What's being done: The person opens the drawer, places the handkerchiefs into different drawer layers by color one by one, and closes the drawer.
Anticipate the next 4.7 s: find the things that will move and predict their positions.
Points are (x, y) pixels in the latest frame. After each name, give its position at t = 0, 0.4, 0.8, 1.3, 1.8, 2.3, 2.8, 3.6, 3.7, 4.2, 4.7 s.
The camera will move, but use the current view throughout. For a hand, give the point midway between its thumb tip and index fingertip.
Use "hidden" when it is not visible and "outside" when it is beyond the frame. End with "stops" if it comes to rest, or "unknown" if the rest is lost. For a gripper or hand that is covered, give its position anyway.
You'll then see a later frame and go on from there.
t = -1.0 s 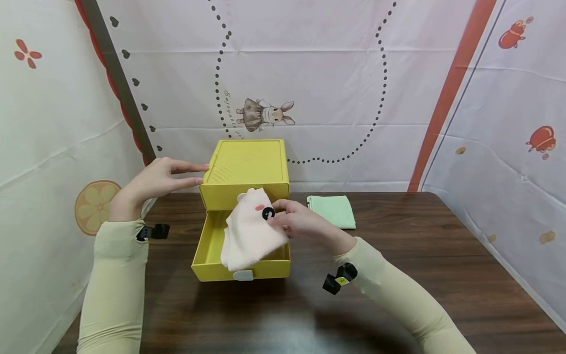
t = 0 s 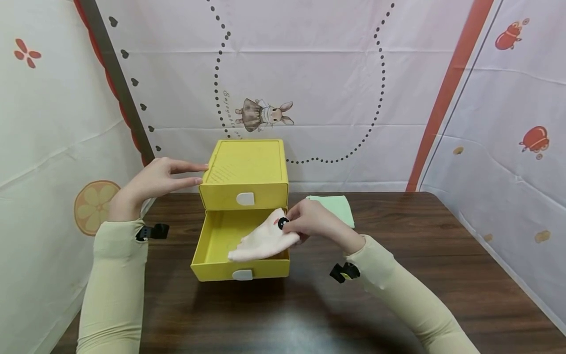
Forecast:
pink handkerchief: (264, 240) (256, 239) (252, 239) (250, 241) (244, 240) (238, 242) stops
right hand: (280, 233) (270, 230) (269, 233) (271, 239) (265, 238) (260, 236) (259, 230) (257, 237) (257, 239) (255, 256) (254, 269)

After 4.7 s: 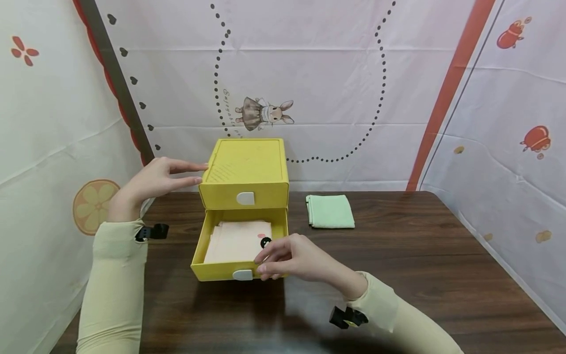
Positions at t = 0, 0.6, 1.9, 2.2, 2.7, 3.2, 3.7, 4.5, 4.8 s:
pink handkerchief: (239, 242) (239, 242) (239, 240) (240, 236) (242, 229) (243, 222) (243, 218) (242, 213) hidden
yellow drawer with white handle: (241, 267) (241, 267) (241, 265) (242, 261) (243, 252) (245, 242) (245, 235) (245, 227) (246, 224)
right hand: (254, 269) (249, 292) (243, 289) (244, 284) (244, 271) (246, 258) (247, 250) (247, 239) (247, 235)

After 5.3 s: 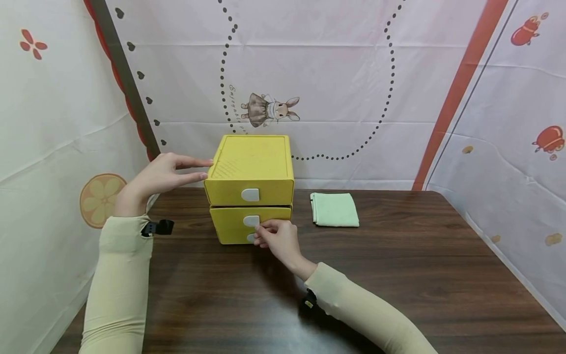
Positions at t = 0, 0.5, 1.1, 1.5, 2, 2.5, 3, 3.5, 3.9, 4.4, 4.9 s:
yellow drawer with white handle: (249, 236) (249, 236) (249, 236) (249, 236) (249, 236) (252, 235) (253, 236) (252, 240) (251, 246) (251, 254) (250, 260)
right hand: (251, 228) (252, 226) (252, 226) (251, 231) (255, 242) (255, 244) (256, 245) (255, 252) (255, 259) (255, 269) (256, 275)

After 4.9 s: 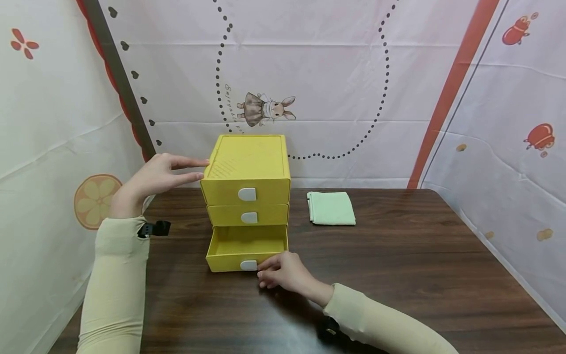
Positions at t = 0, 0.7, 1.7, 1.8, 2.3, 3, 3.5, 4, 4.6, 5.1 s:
yellow drawer with white handle: (248, 260) (247, 267) (246, 276) (246, 276) (246, 280) stops
right hand: (253, 275) (253, 283) (252, 294) (252, 295) (252, 297) (255, 300) (265, 302) (285, 295) (305, 261) (317, 233)

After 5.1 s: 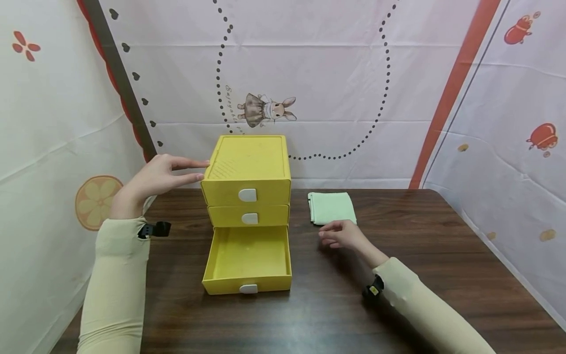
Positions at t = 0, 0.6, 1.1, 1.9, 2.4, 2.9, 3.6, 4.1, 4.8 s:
right hand: (317, 234) (328, 214) (340, 206) (349, 205) (346, 209) (345, 209) (342, 203) stops

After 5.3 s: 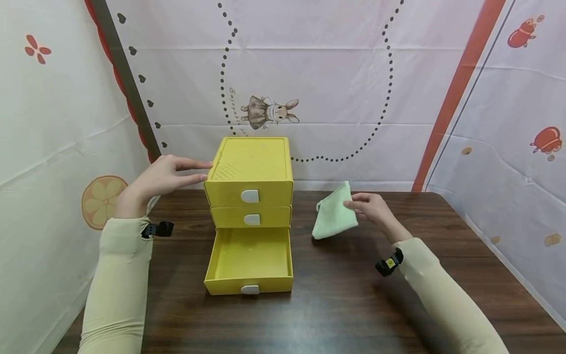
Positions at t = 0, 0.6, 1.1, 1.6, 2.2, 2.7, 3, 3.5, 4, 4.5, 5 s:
light green handkerchief: (334, 214) (330, 219) (329, 224) (326, 229) (315, 238) (298, 243) (287, 246) (274, 251) (268, 256) (261, 256) (262, 256)
right hand: (342, 201) (338, 206) (337, 212) (336, 216) (323, 223) (306, 228) (296, 231) (283, 237) (275, 240) (267, 241) (272, 247)

